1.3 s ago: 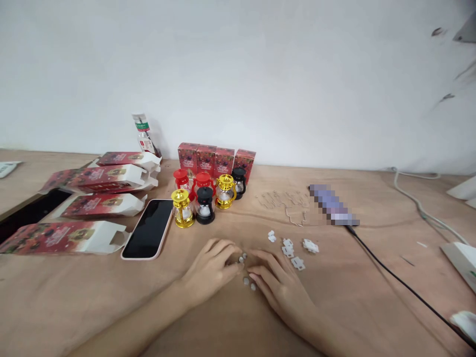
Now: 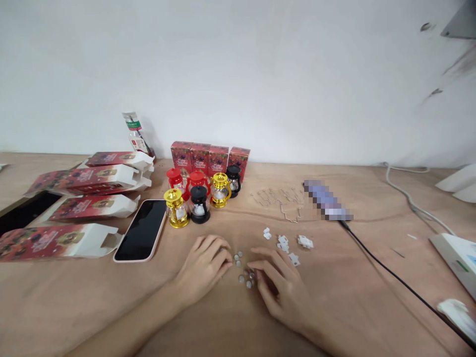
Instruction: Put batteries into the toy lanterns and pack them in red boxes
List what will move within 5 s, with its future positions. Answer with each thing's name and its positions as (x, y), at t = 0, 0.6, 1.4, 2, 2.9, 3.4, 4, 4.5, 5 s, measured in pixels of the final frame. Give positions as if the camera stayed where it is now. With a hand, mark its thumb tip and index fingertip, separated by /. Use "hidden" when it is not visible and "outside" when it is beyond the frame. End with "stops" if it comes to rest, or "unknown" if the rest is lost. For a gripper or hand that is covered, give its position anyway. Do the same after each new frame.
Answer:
left hand: (232, 259)/(229, 264) (232, 265)/(234, 268) (212, 246)/(218, 247) (219, 253)/(215, 256) (213, 263)/(216, 266) (212, 258)/(213, 264) (220, 280)/(226, 253) (222, 288)/(231, 242) (223, 292)/(232, 240)
right hand: (264, 272)/(249, 270) (267, 275)/(253, 276) (256, 270)/(253, 276) (256, 268)/(254, 274) (256, 270)/(254, 275) (260, 277)/(254, 279) (262, 281)/(259, 280) (264, 275)/(263, 286) (250, 306)/(242, 272)

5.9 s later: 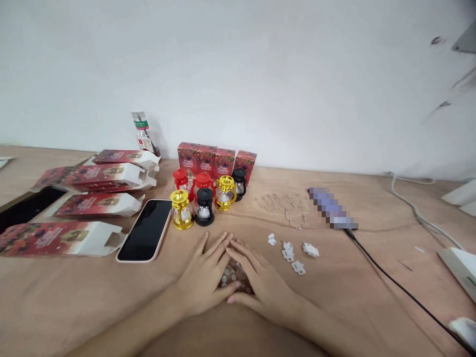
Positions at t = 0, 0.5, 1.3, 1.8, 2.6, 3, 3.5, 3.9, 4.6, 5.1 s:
bunch of silver button batteries: (231, 276) (243, 273) (238, 273) (241, 274) (241, 274) (240, 274) (240, 275) (248, 275) (253, 274) (255, 273)
left hand: (237, 283)/(239, 246) (237, 273)/(237, 272) (225, 284)/(226, 251) (217, 288)/(215, 255) (220, 282)/(218, 280) (226, 283)/(216, 288) (227, 280)/(219, 271) (243, 283)/(246, 279) (249, 302)/(260, 286) (252, 287)/(253, 270)
right hand: (226, 298)/(224, 250) (244, 282)/(238, 260) (252, 291)/(248, 264) (261, 296)/(257, 264) (254, 292)/(254, 263) (254, 291)/(256, 265) (255, 288)/(256, 268) (255, 283)/(259, 272) (263, 279)/(261, 272) (267, 273)/(263, 273)

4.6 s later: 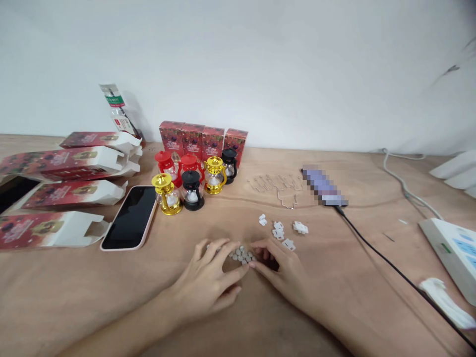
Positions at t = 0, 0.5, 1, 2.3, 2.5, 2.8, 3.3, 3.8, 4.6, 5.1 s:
bunch of silver button batteries: (242, 255) (244, 254) (242, 255) (240, 255) (241, 255) (239, 256) (239, 256) (239, 256) (235, 253) (231, 254)
left hand: (237, 282)/(248, 266) (239, 268)/(241, 252) (244, 261)/(244, 251) (238, 256)/(237, 254) (240, 256)/(240, 255) (236, 257)/(240, 249) (231, 255)/(232, 256) (236, 256)/(235, 253) (228, 258)/(228, 263) (233, 261)/(234, 265)
right hand: (251, 259)/(250, 253) (255, 254)/(252, 253) (253, 255)/(246, 250) (251, 260)/(243, 255) (251, 261)/(243, 256) (253, 263)/(244, 257) (256, 266)/(244, 262) (259, 272)/(248, 270) (246, 280)/(238, 260) (245, 272)/(238, 251)

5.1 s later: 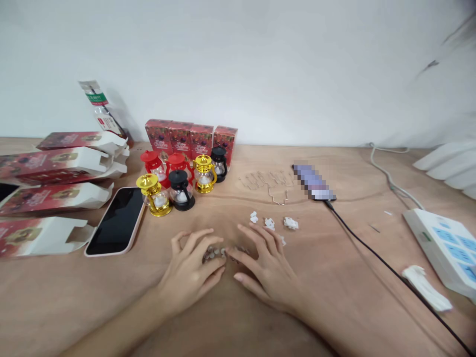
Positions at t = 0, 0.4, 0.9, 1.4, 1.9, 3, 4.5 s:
bunch of silver button batteries: (222, 254) (234, 254) stops
left hand: (223, 261)/(225, 264) (226, 255)/(223, 255) (226, 253)/(224, 254) (221, 250)/(225, 254) (227, 255)/(228, 254) (222, 250)/(226, 252) (230, 267)/(234, 269)
right hand: (235, 271)/(228, 251) (258, 249)/(249, 249) (258, 251)/(248, 251) (247, 265)/(235, 258) (250, 264)/(238, 260) (246, 260)/(234, 248) (249, 258)/(240, 252)

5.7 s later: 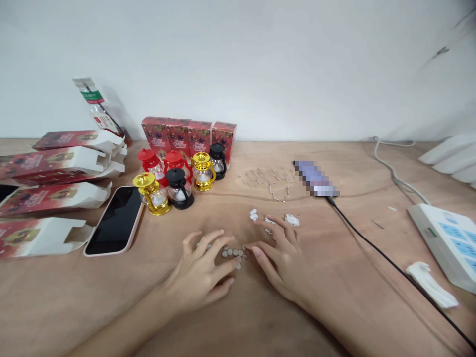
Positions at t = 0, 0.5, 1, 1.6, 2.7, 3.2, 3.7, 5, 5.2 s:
bunch of silver button batteries: (234, 254) (235, 253) (234, 253) (239, 254) (240, 252) (230, 252) (224, 251) stops
left hand: (231, 273)/(240, 262) (230, 274)/(242, 261) (232, 274)/(244, 263) (233, 276)/(240, 273) (239, 277)/(248, 266) (213, 277)/(221, 273) (205, 268)/(216, 253) (206, 264)/(215, 254) (200, 255)/(210, 252)
right hand: (256, 247)/(248, 251) (256, 247)/(250, 256) (258, 247)/(250, 255) (259, 247)/(253, 259) (262, 247)/(252, 258) (265, 252)/(252, 262) (260, 256)/(248, 267) (231, 280)/(222, 261) (232, 280)/(226, 263)

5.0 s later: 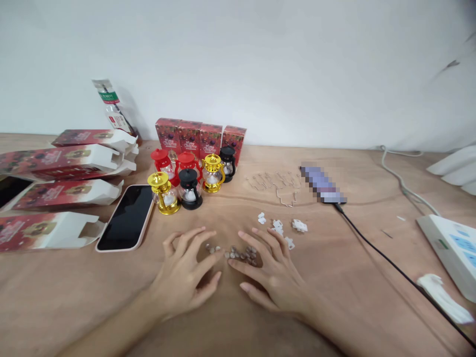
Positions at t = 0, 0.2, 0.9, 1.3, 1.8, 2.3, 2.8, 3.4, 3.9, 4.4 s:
left hand: (216, 264)/(225, 254) (210, 254)/(220, 252) (214, 264)/(222, 260) (213, 268)/(222, 250) (212, 261)/(221, 250) (211, 267)/(217, 260) (209, 261)/(215, 256) (209, 268)/(218, 269) (206, 284)/(222, 282) (199, 266)/(209, 267)
right hand: (241, 281)/(231, 262) (242, 281)/(235, 264) (243, 280)/(236, 263) (242, 286)/(236, 263) (244, 288)/(237, 265) (245, 287)/(237, 266) (243, 289)/(237, 267) (243, 291)/(237, 271) (249, 292)/(240, 282) (269, 268)/(260, 260)

